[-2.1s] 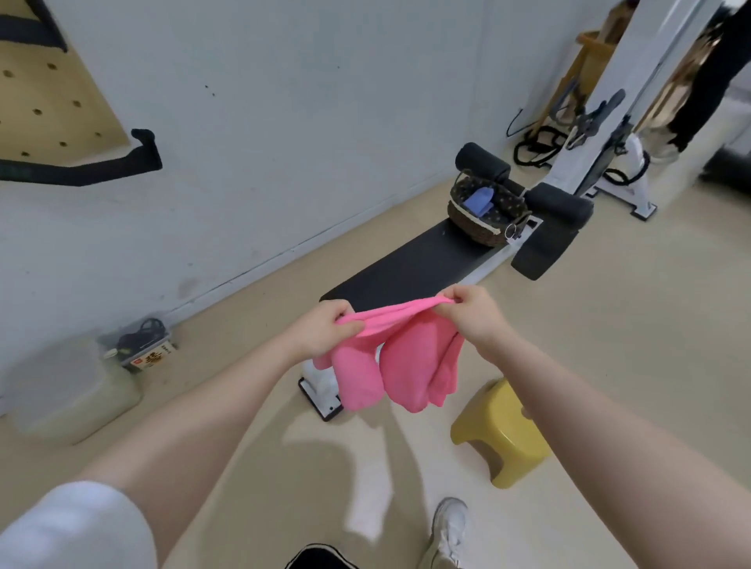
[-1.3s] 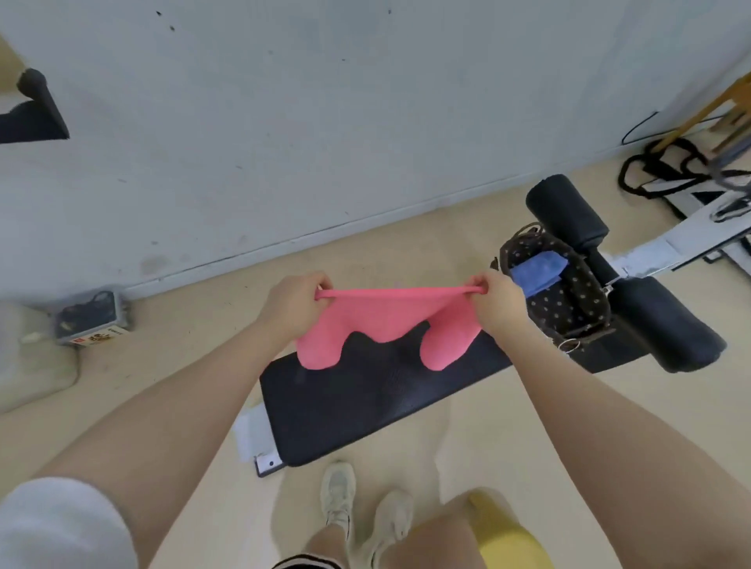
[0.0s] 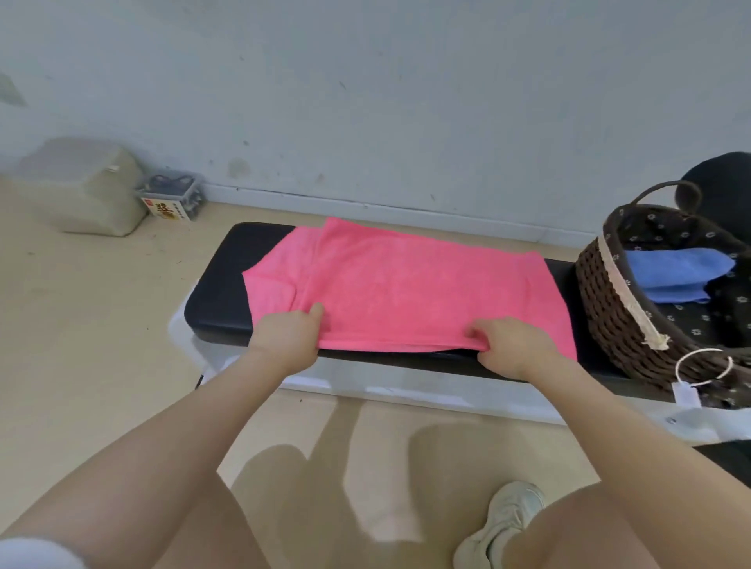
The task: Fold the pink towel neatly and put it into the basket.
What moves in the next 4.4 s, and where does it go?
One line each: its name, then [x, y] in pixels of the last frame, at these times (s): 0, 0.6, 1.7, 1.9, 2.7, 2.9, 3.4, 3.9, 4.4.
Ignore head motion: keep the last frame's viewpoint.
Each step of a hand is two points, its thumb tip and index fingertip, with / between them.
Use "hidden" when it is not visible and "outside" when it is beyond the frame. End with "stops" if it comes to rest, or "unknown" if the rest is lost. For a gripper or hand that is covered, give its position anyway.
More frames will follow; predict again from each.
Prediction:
pink towel: [411, 293] [413, 301] [411, 302] [410, 294] [407, 306] [380, 301] [385, 307] [350, 307] [333, 301]
left hand: [307, 333]/[314, 310] [284, 297]/[280, 287] [278, 237]/[267, 226] [260, 222]/[257, 219] [414, 299]/[404, 263] [468, 323]/[461, 286] [467, 332]/[449, 290] [278, 309]/[265, 281] [255, 357]/[253, 350]
right hand: [484, 352]/[470, 336] [352, 318]/[355, 287] [347, 273]/[361, 244] [336, 269]/[353, 238] [516, 313]/[532, 299] [578, 329]/[581, 317] [569, 361]/[586, 348] [386, 289]/[374, 270] [346, 327]/[331, 328]

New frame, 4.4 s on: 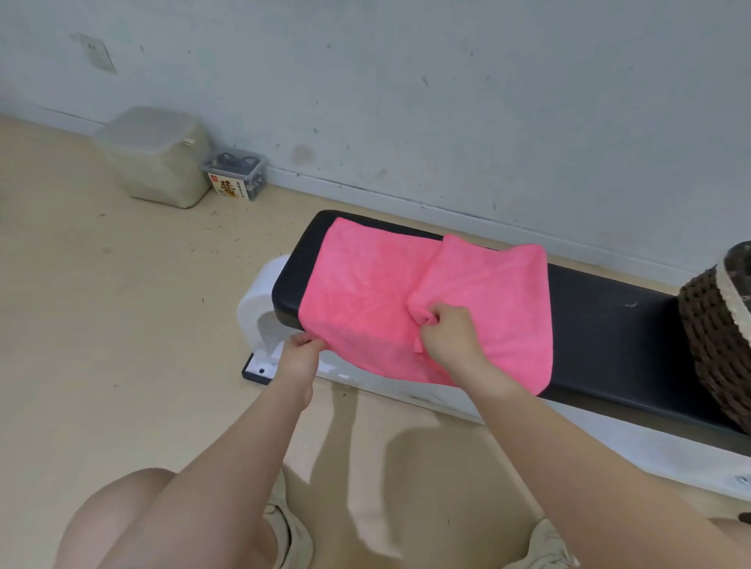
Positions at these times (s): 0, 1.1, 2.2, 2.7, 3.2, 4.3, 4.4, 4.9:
pink towel: [422, 303] [492, 306] [550, 327] [601, 304] [621, 145] [538, 340] [533, 349] [512, 322]
left hand: [335, 348]/[333, 341] [474, 336]/[474, 328] [529, 239]/[550, 229] [449, 164]/[450, 134] [476, 85]/[496, 54] [411, 376]/[411, 370] [420, 363]/[414, 355] [427, 263]/[437, 268]
right hand: [433, 331]/[420, 330] [478, 335]/[482, 323] [596, 372]/[589, 337] outside outside [650, 397]/[646, 410] [651, 388]/[643, 396] [619, 297]/[608, 310]

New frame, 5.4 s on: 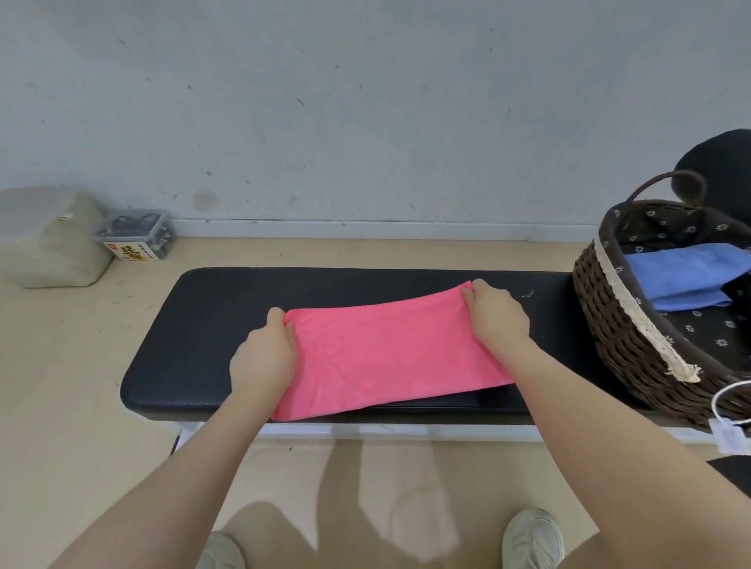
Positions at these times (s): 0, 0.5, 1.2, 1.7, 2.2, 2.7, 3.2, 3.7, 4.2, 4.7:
pink towel: [387, 352] [397, 345] [391, 353] [436, 351] [357, 365] [372, 364] [400, 356] [356, 348] [381, 366] [467, 348]
left hand: [283, 319]/[278, 327] [361, 338]/[356, 304] [362, 347]/[357, 308] [457, 372]/[431, 310] [337, 352]/[350, 341] [363, 350]/[362, 320] [406, 369]/[385, 316] [325, 314]/[341, 315] [375, 343]/[352, 299] [430, 335]/[434, 309]
right hand: [471, 284]/[477, 304] [365, 344]/[359, 312] [476, 333]/[491, 326] [507, 326]/[500, 322] [362, 341]/[344, 320] [407, 328]/[402, 304] [422, 331]/[423, 329] [346, 370]/[358, 355] [424, 390]/[394, 340] [504, 336]/[498, 318]

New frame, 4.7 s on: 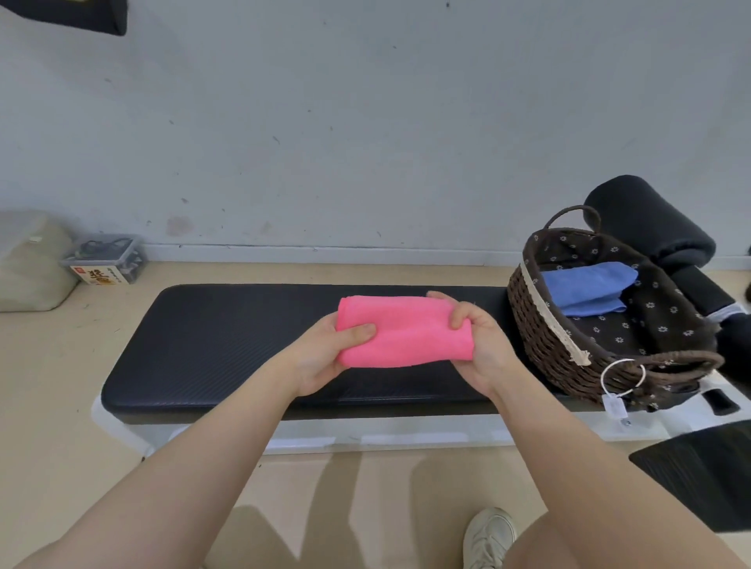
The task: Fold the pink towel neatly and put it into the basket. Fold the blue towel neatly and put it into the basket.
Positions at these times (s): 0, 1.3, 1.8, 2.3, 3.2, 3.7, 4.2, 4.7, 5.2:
pink towel: [405, 331] [594, 330] [586, 325] [582, 318] [605, 304] stops
left hand: [382, 328]/[387, 310] [556, 305]/[549, 306] [567, 294]/[574, 290] [561, 310]/[572, 274] [495, 284]/[501, 256] [40, 333]/[46, 312] unknown
right hand: [441, 330]/[435, 315] [618, 309]/[627, 300] [618, 306]/[628, 295] [588, 347]/[586, 295] [528, 263]/[506, 259] [144, 289]/[148, 290] unknown

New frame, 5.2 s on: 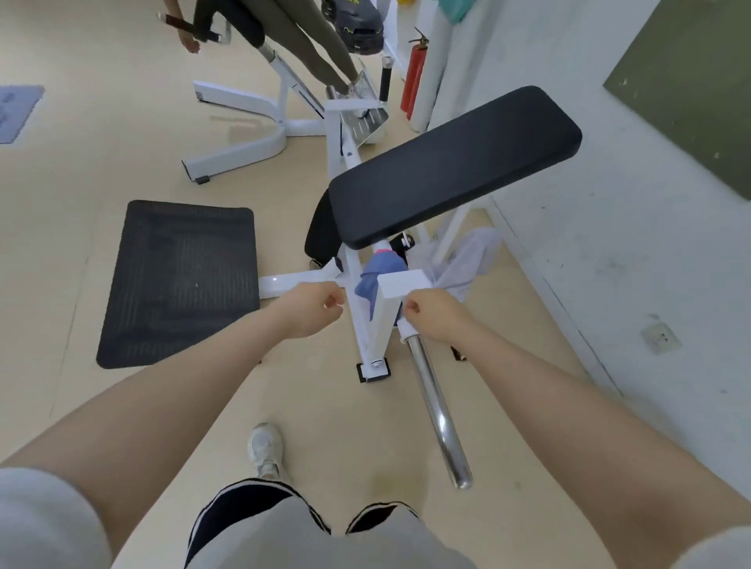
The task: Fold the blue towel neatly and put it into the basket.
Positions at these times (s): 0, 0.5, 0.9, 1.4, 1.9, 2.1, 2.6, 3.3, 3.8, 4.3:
blue towel: [375, 275] [375, 275] [380, 274] [382, 258] [346, 203] [303, 202] [320, 433] outside hidden hidden
left hand: [339, 306]/[343, 301] [336, 201]/[341, 203] unknown
right hand: [417, 307]/[416, 323] [395, 233]/[387, 231] [394, 256]/[391, 257] [399, 254]/[401, 258] [370, 159]/[364, 150] [349, 146]/[343, 140] [316, 444]/[313, 436] unknown

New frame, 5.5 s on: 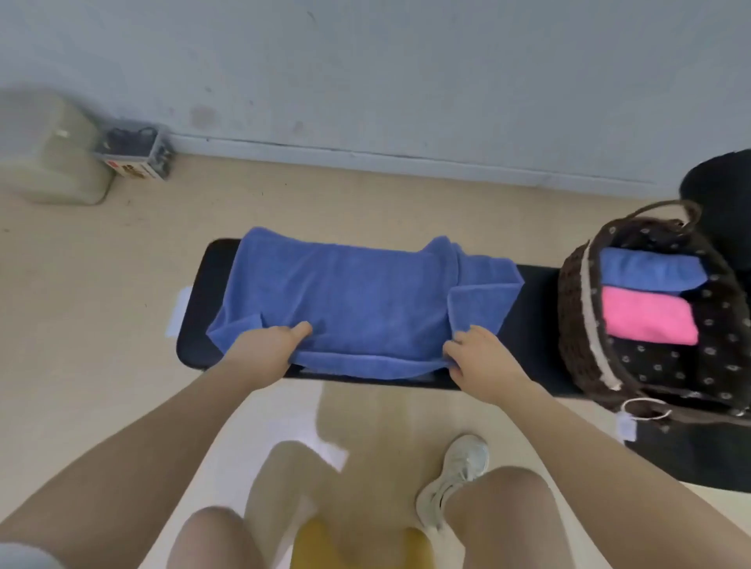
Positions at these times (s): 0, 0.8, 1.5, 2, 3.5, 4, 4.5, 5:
blue towel: [364, 305] [357, 350] [372, 345] [366, 329] [387, 326] [360, 349] [347, 317] [352, 317]
left hand: [284, 351]/[304, 330] [331, 392]/[340, 370] [424, 342]/[414, 316] [406, 302]/[384, 269] [229, 304]/[224, 282] [191, 344]/[172, 360] [205, 258]/[205, 248] [207, 249]/[202, 230]
right hand: [453, 360]/[454, 361] [447, 390]/[444, 371] [507, 373]/[519, 387] [477, 316]/[493, 288] [323, 306]/[337, 276] [262, 349]/[256, 317] [254, 269]/[259, 240] [257, 276]/[265, 239]

